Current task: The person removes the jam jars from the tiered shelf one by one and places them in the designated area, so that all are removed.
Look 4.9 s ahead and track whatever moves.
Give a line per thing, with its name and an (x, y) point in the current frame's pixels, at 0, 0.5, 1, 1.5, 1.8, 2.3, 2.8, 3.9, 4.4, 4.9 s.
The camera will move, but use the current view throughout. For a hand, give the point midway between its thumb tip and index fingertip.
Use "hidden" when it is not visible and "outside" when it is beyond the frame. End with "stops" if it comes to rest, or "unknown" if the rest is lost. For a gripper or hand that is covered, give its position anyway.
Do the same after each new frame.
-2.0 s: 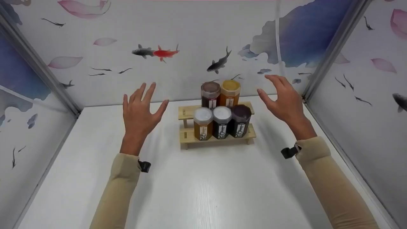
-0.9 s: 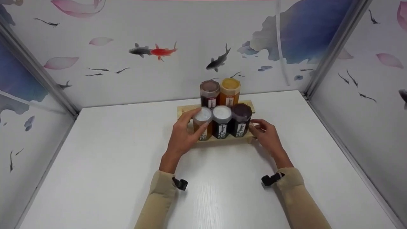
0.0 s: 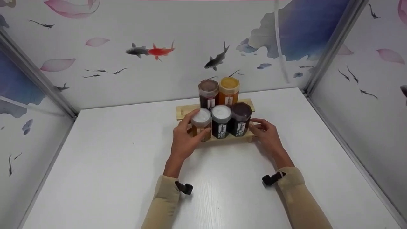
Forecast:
amber jam jar with white lid: (202, 125) (194, 122) (164, 116) (162, 120) (162, 124) (162, 120) stops
left hand: (208, 120) (199, 117) (169, 111) (166, 114) (165, 119) (165, 115) (165, 116) (217, 116) (226, 124) (226, 126)

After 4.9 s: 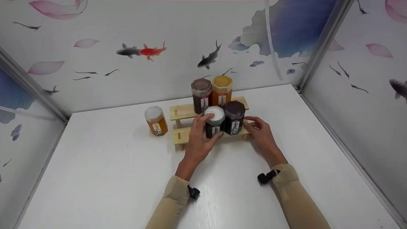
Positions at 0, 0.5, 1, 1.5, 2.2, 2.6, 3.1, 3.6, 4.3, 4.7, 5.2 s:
dark jam jar with white lid: (214, 122) (213, 126) (205, 125) (159, 114) (134, 125) (138, 127) stops
left hand: (220, 124) (215, 124) (210, 122) (163, 108) (138, 120) (141, 123) (141, 123) (152, 110) (231, 123) (235, 120) (229, 123)

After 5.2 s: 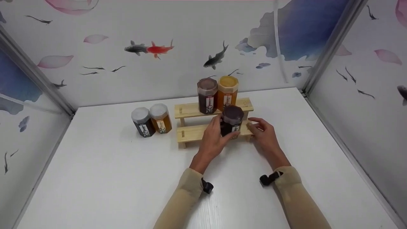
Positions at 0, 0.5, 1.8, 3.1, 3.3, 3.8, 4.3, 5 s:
dark jam jar with dark purple lid: (231, 122) (208, 116) (126, 117) (124, 131) (122, 131) (124, 126) stops
left hand: (233, 123) (211, 118) (133, 117) (130, 130) (128, 129) (127, 126) (127, 125) (147, 110)

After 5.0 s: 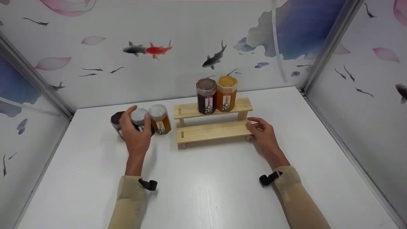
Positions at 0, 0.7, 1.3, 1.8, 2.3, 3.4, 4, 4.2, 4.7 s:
dark red jam jar with brown lid: (207, 96) (207, 96) (205, 98) (197, 109) (177, 116) (162, 135) stops
left hand: (146, 111) (208, 102) (209, 100) (202, 110) (182, 119) (169, 133) (190, 111) (207, 108) (228, 95)

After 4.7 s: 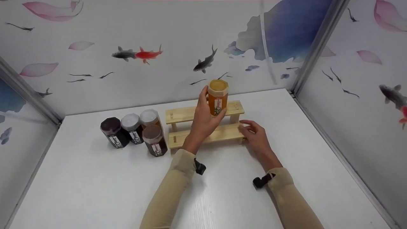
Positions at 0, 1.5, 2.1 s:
orange jam jar with yellow lid: (218, 97) (164, 115) (118, 126)
left hand: (220, 99) (170, 116) (124, 125)

